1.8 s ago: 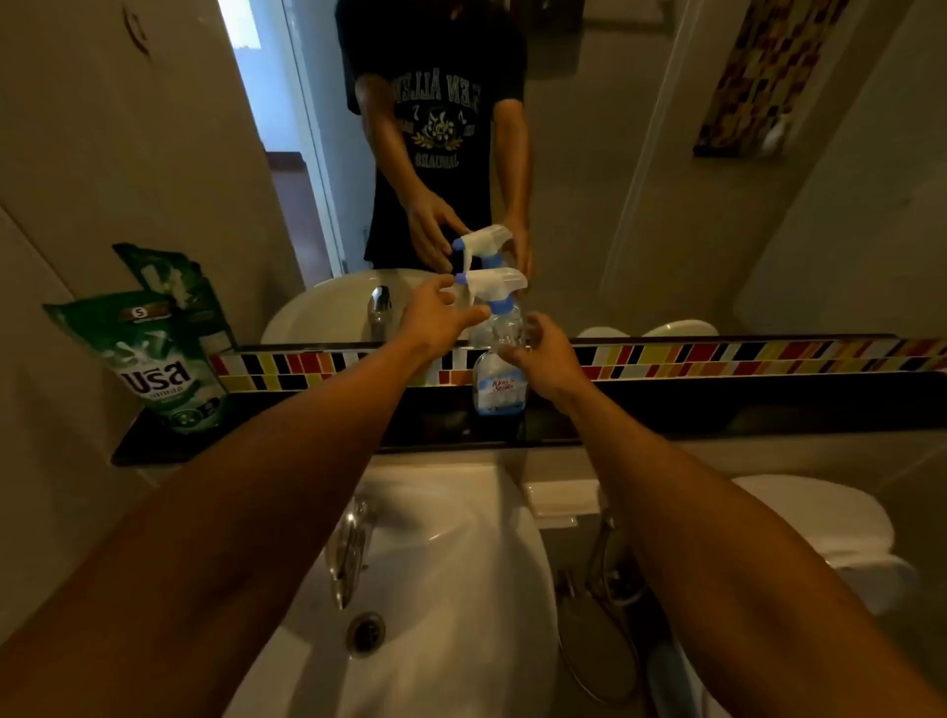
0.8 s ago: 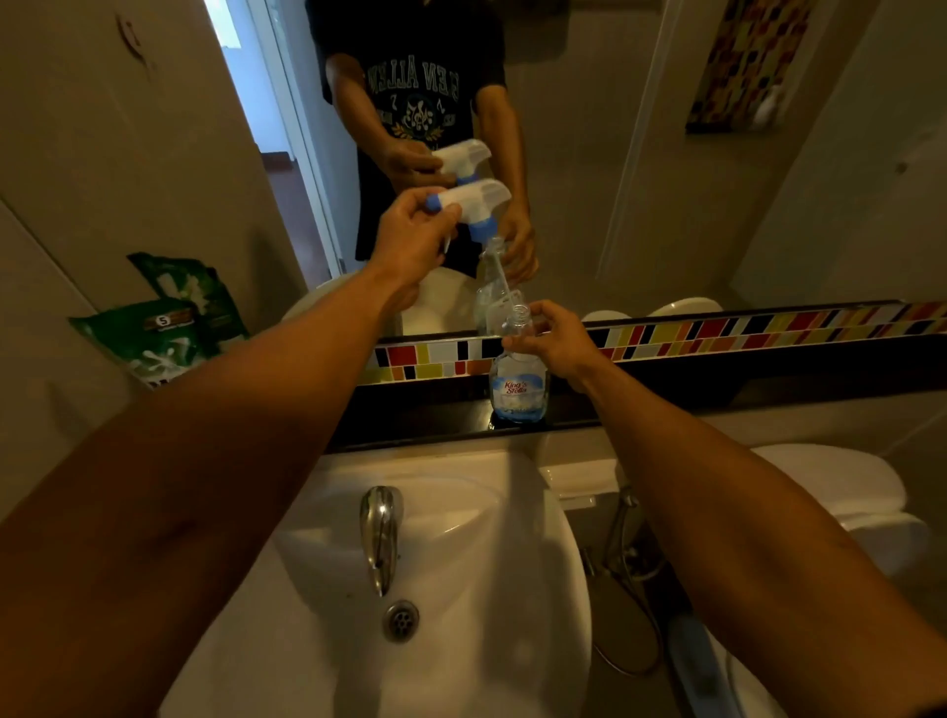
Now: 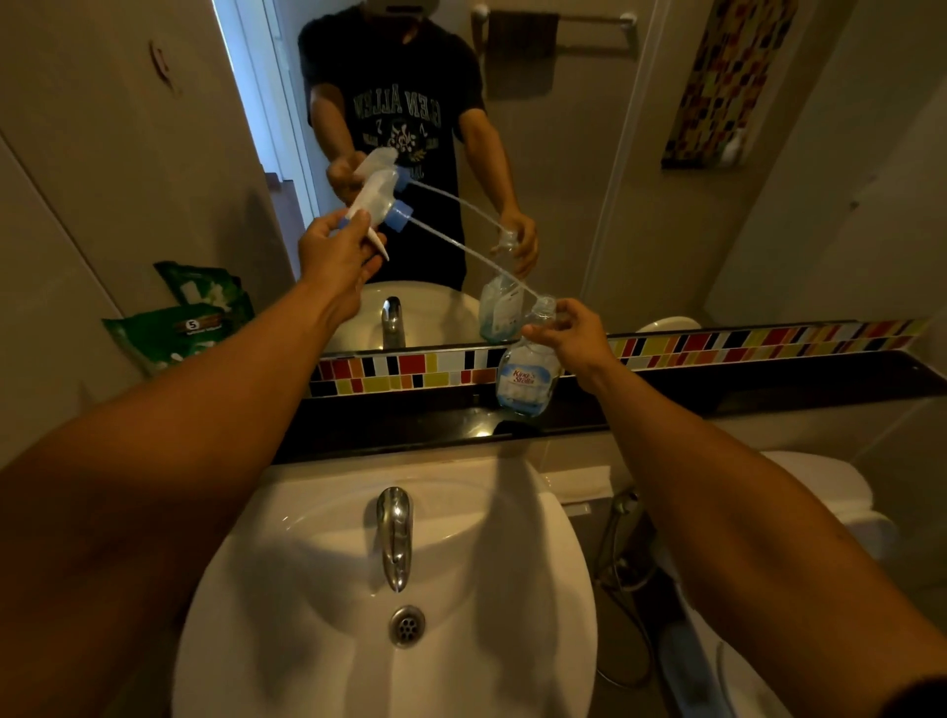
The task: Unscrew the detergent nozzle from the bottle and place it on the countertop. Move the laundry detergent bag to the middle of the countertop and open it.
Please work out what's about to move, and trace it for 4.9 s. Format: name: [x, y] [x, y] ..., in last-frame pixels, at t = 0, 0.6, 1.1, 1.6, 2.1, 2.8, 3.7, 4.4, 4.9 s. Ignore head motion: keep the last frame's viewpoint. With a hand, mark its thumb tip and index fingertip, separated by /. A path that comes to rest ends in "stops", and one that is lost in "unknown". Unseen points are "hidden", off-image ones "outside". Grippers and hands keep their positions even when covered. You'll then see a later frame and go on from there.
white and blue spray nozzle: [379, 200] [362, 329] [349, 389] [360, 405] [361, 411] [358, 414] [358, 414] [358, 414] hidden
clear bottle with blue label: [528, 369] [507, 369] [450, 391] [420, 386] stops
green detergent refill pouch: [180, 340] [180, 340] [180, 340] [180, 340] [180, 340] [180, 340] [194, 369] [211, 365] [297, 363]
left hand: [365, 216]/[358, 214] [350, 333]/[346, 337] [342, 399]/[346, 404] [354, 417]/[352, 418] [353, 426]/[347, 427] [236, 412]/[227, 407] [154, 377]/[155, 362] [168, 365]/[172, 365] [251, 348]/[260, 344]
right hand: [526, 332]/[542, 314] [506, 330]/[519, 311] [446, 356]/[451, 334] [411, 353]/[415, 329] [422, 376]/[425, 341] [355, 387]/[360, 369] [249, 368]/[246, 351] [268, 372]/[263, 378] [312, 393]/[334, 357]

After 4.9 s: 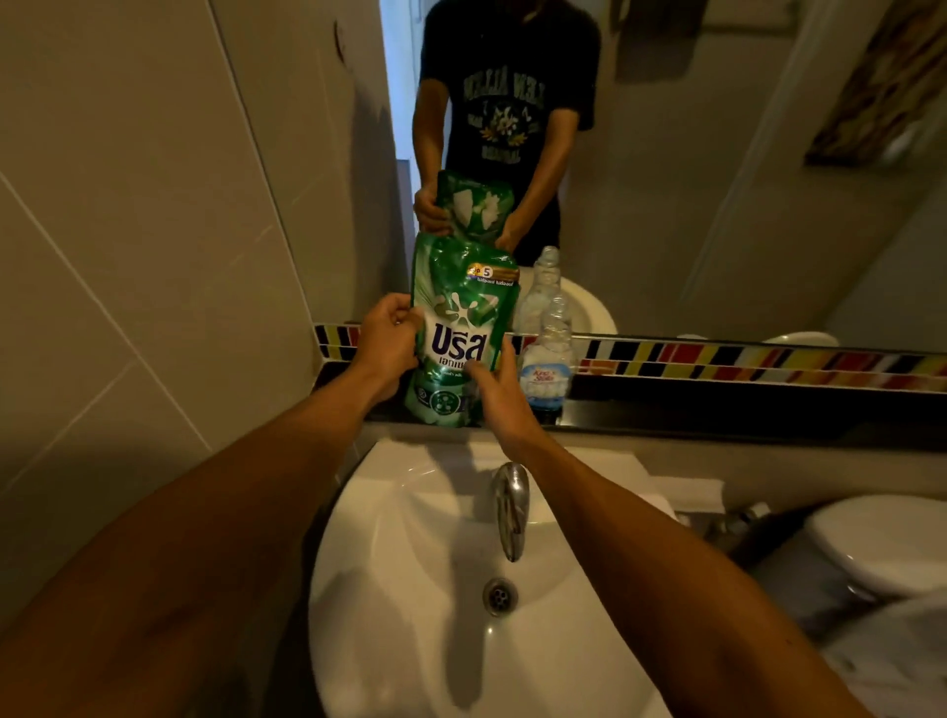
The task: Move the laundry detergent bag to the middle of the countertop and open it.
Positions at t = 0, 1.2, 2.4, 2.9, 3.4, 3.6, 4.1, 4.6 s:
green detergent refill pouch: [460, 330] [496, 329] [497, 319] [498, 317] [497, 312] stops
left hand: [418, 311]/[424, 308] [469, 292]/[474, 266] [478, 278]/[485, 249] [479, 274]/[485, 246] [482, 269]/[490, 241] stops
right hand: [467, 360]/[486, 329] [486, 362]/[541, 317] [485, 349]/[530, 310] [487, 343]/[526, 308] [486, 341]/[522, 304] [484, 341]/[521, 305] [481, 337]/[516, 303] [480, 336]/[512, 301]

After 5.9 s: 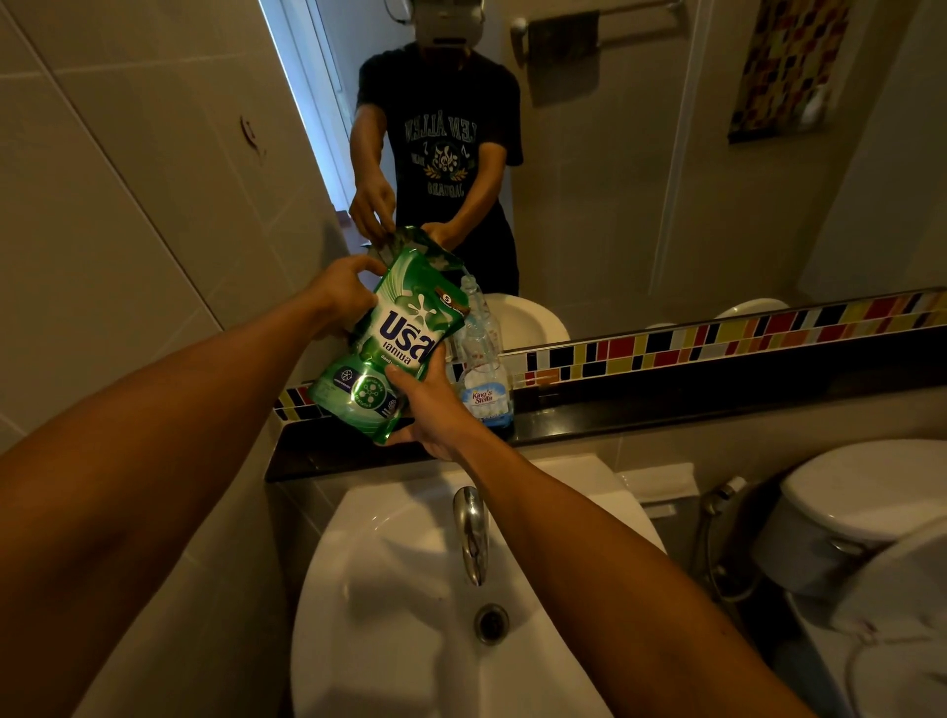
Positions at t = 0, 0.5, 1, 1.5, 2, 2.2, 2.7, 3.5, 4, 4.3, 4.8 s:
green detergent refill pouch: [395, 340] [393, 340] [393, 339] [390, 336] [391, 334] [390, 335] [391, 338] [420, 373] [367, 385] [312, 385] [278, 394]
left hand: [374, 303]/[385, 275] [371, 303]/[383, 273] [373, 299]/[383, 271] [370, 299]/[382, 270] [375, 296]/[385, 269] [376, 297]/[384, 268] [377, 299]/[385, 272] [384, 361]/[389, 351] [336, 387]/[338, 378] [279, 398]/[283, 393] [255, 415]/[248, 404]
right hand: [382, 370]/[413, 333] [379, 369]/[410, 332] [381, 368]/[414, 332] [382, 369]/[416, 332] [381, 368]/[420, 334] [381, 369]/[419, 336] [382, 372]/[417, 338] [456, 379]/[459, 371] [420, 373]/[411, 375] [368, 368]/[359, 371] [329, 378]/[321, 380]

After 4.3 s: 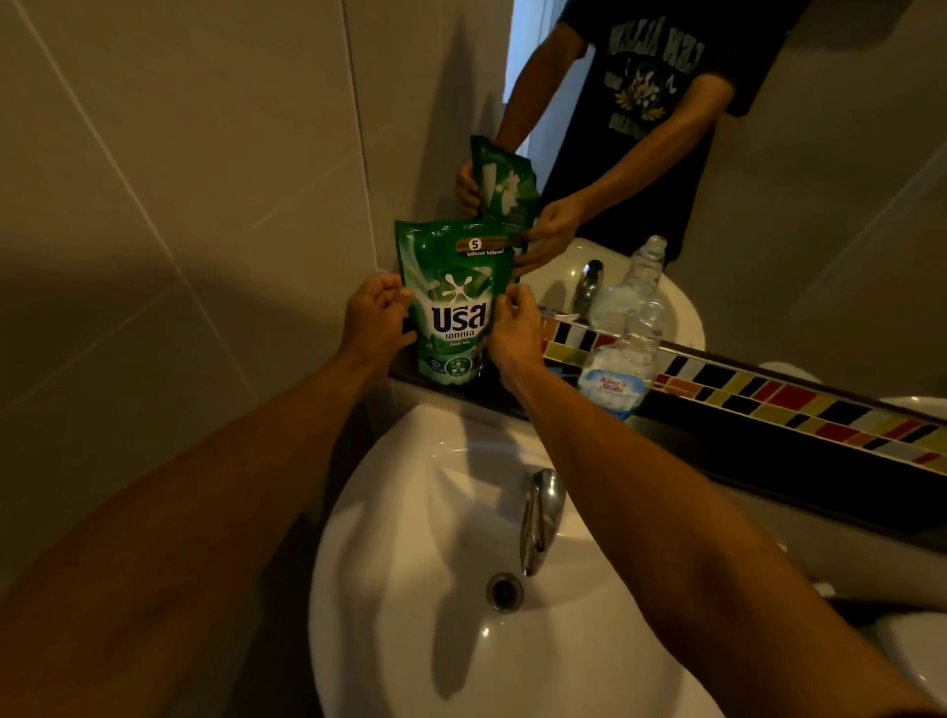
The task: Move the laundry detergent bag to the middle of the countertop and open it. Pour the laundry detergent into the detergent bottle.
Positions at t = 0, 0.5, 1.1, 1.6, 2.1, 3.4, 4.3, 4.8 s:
white and blue spray nozzle: hidden [536, 374] [536, 374] [536, 374] [538, 373] [509, 242] [516, 211] [512, 205]
clear bottle with blue label: [620, 370] [620, 370] [620, 370] [620, 370] [615, 374] [680, 464] [667, 481] [667, 481]
green detergent refill pouch: [456, 302] [406, 289] stops
left hand: [404, 294]/[411, 290] [368, 297]/[365, 283] [404, 330]/[392, 322] [507, 390]/[495, 357] [544, 369]/[520, 356] [526, 259]/[511, 225] [529, 243]/[518, 187] [520, 234]/[518, 178]
right hand: [505, 299]/[493, 299] [455, 289]/[445, 288] [479, 336]/[489, 320] [599, 388]/[617, 373] [623, 350]/[649, 321] [679, 419]/[687, 392] [657, 439]/[667, 405] [652, 434]/[665, 406]

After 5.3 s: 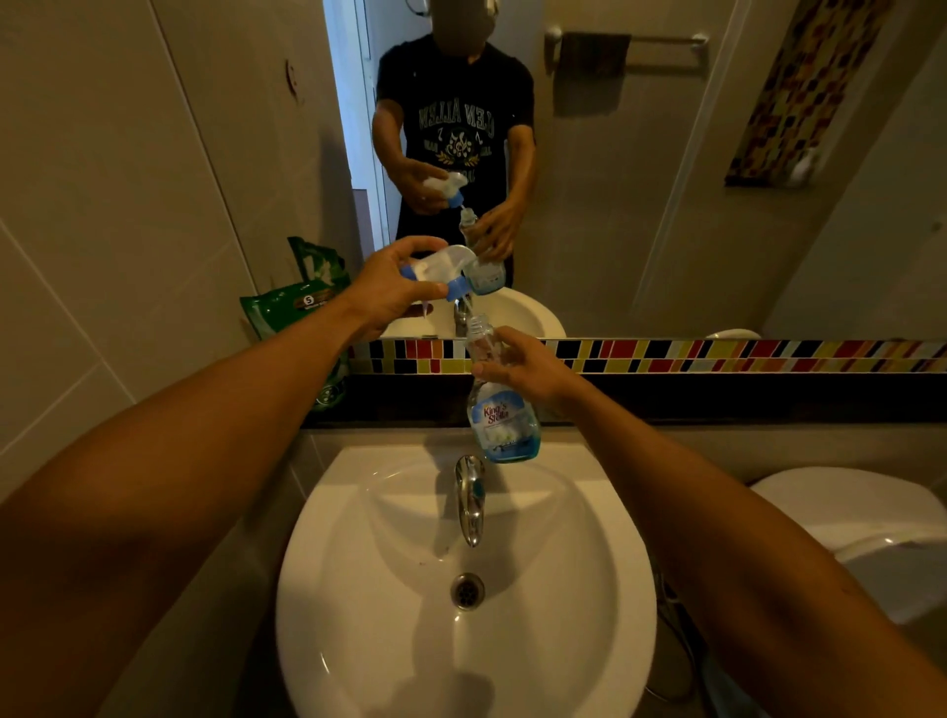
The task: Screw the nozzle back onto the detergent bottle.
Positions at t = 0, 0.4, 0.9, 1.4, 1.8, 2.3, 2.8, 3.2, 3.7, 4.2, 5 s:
clear bottle with blue label: [500, 407] [481, 402] [473, 404] [475, 401] [471, 404] [467, 399] [469, 400] [466, 400] [465, 397] [467, 399] [462, 412]
right hand: [475, 367]/[479, 344] [457, 355]/[462, 331] [450, 354]/[454, 332] [455, 351]/[456, 328] [452, 353]/[455, 331] [448, 347]/[451, 328] [448, 347]/[452, 327] [446, 346]/[449, 327] [443, 342]/[448, 323] [446, 343]/[449, 324] [450, 354]/[445, 332]

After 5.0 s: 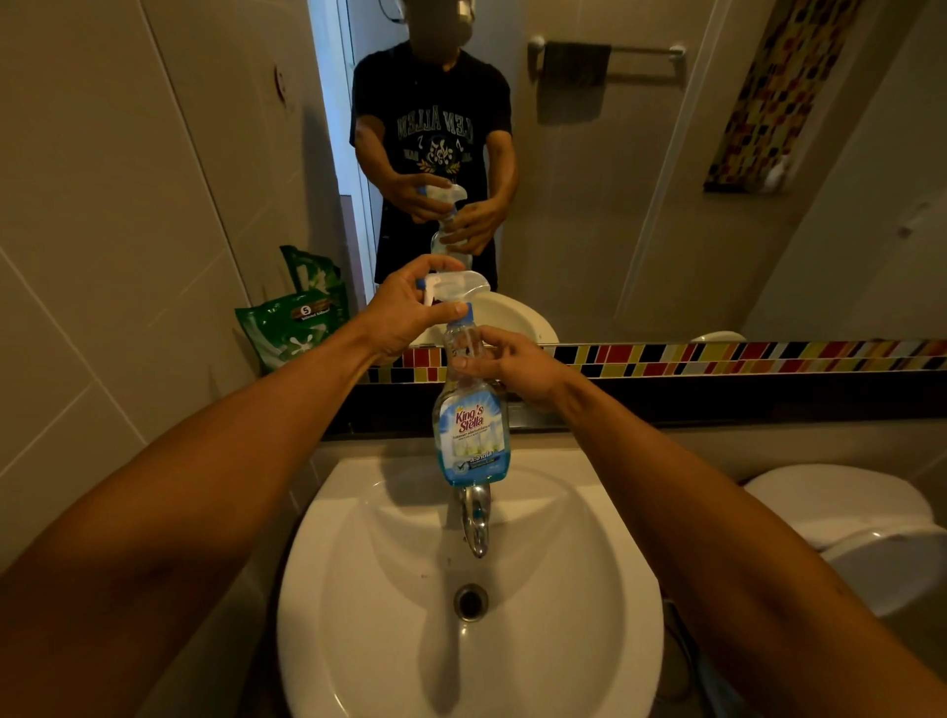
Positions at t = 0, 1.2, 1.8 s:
white and blue spray nozzle: [457, 289] [548, 301] [557, 296]
clear bottle with blue label: [471, 422] [546, 365] [551, 362]
left hand: [467, 308]/[462, 268] [531, 386]/[534, 366] [537, 379]/[533, 364]
right hand: [458, 363]/[451, 342] [540, 346]/[539, 318] [550, 348]/[553, 329]

